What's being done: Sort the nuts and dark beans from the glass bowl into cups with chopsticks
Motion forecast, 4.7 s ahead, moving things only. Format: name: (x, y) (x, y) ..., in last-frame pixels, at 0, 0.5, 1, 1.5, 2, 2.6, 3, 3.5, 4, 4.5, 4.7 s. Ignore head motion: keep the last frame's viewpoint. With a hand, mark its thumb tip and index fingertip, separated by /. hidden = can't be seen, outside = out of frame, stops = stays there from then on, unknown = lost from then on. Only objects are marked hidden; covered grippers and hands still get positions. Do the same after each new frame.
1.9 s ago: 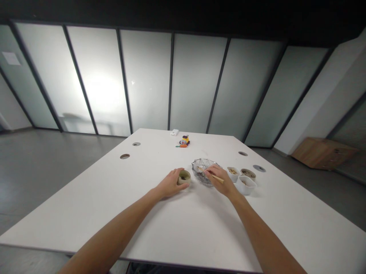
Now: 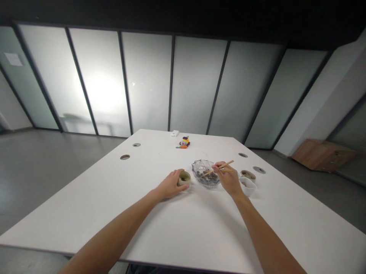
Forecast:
pair of wooden chopsticks: (219, 168) (219, 169) (219, 170) (216, 171) (216, 170) (215, 173) (214, 175) (215, 174) (217, 173) stops
right hand: (213, 165)/(213, 168) (213, 165)/(213, 169) (213, 165)/(213, 171) (211, 166)/(212, 174) (211, 166)/(212, 174) (210, 167)/(211, 175) (207, 171)/(207, 177) (208, 170)/(207, 176) (210, 167)/(210, 174) stops

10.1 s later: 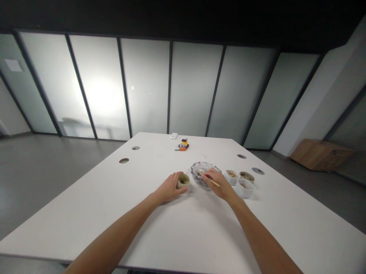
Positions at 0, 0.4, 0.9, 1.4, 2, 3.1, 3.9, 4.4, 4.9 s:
pair of wooden chopsticks: (209, 180) (216, 174) (217, 173) (215, 173) (215, 173) (214, 174) (213, 174) (215, 173) (213, 175)
right hand: (202, 176)/(203, 182) (208, 169)/(208, 172) (209, 169)/(211, 169) (209, 168)/(209, 173) (208, 169)/(208, 175) (208, 169)/(207, 175) (208, 170)/(206, 174) (209, 168)/(208, 173) (207, 171)/(206, 176)

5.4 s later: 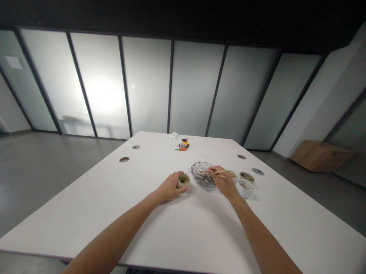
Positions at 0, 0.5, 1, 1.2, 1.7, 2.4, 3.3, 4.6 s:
pair of wooden chopsticks: (214, 173) (215, 173) (216, 172) (215, 173) (214, 175) (211, 177) (205, 183) (219, 171)
right hand: (209, 169)/(207, 173) (209, 168)/(207, 172) (210, 168)/(209, 173) (209, 169)/(209, 174) (208, 170)/(207, 175) (205, 174)/(204, 178) (199, 183)/(197, 182) (214, 166)/(211, 172)

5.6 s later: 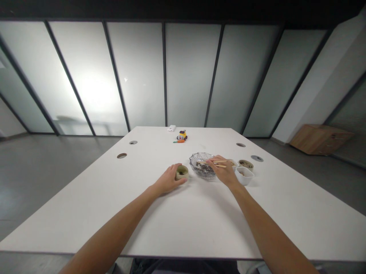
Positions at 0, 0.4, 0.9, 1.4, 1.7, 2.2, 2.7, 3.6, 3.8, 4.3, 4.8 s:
pair of wooden chopsticks: (215, 164) (214, 164) (214, 164) (220, 162) (219, 164) (225, 162) (218, 155) (224, 167) (226, 168) (230, 165) (224, 167)
left hand: (185, 180)/(184, 166) (186, 180)/(184, 167) (185, 180)/(184, 166) (185, 181)/(184, 167) (185, 183)/(184, 168) (182, 188)/(183, 171) (180, 191)/(182, 173) (178, 195)/(180, 177) (178, 194)/(181, 175) stops
right hand: (207, 159)/(206, 164) (207, 160)/(205, 161) (207, 160)/(206, 164) (212, 157)/(213, 157) (212, 160)/(212, 164) (220, 158)/(219, 158) (214, 148)/(214, 154) (219, 161)/(219, 170) (218, 163)/(222, 171) (220, 161)/(221, 169) (213, 162)/(217, 172)

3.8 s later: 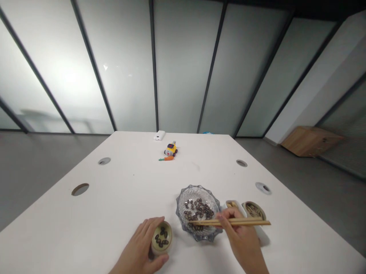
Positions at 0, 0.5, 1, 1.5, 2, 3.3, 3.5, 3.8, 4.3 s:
pair of wooden chopsticks: (229, 222) (235, 225) (227, 229) (238, 232) (223, 233) (222, 240) (226, 240) (216, 258) (233, 245)
left hand: (158, 255)/(164, 222) (160, 258)/(166, 222) (160, 256)/(166, 222) (160, 255)/(165, 222) (161, 253)/(165, 221) (164, 255)/(168, 222) (165, 254)/(168, 221) stops
right hand: (217, 213)/(222, 224) (220, 216)/(221, 223) (211, 220)/(216, 231) (220, 223)/(220, 231) (209, 227)/(208, 230) (211, 232)/(208, 230) (217, 232)/(213, 229) (213, 252)/(207, 255) (215, 233)/(216, 228)

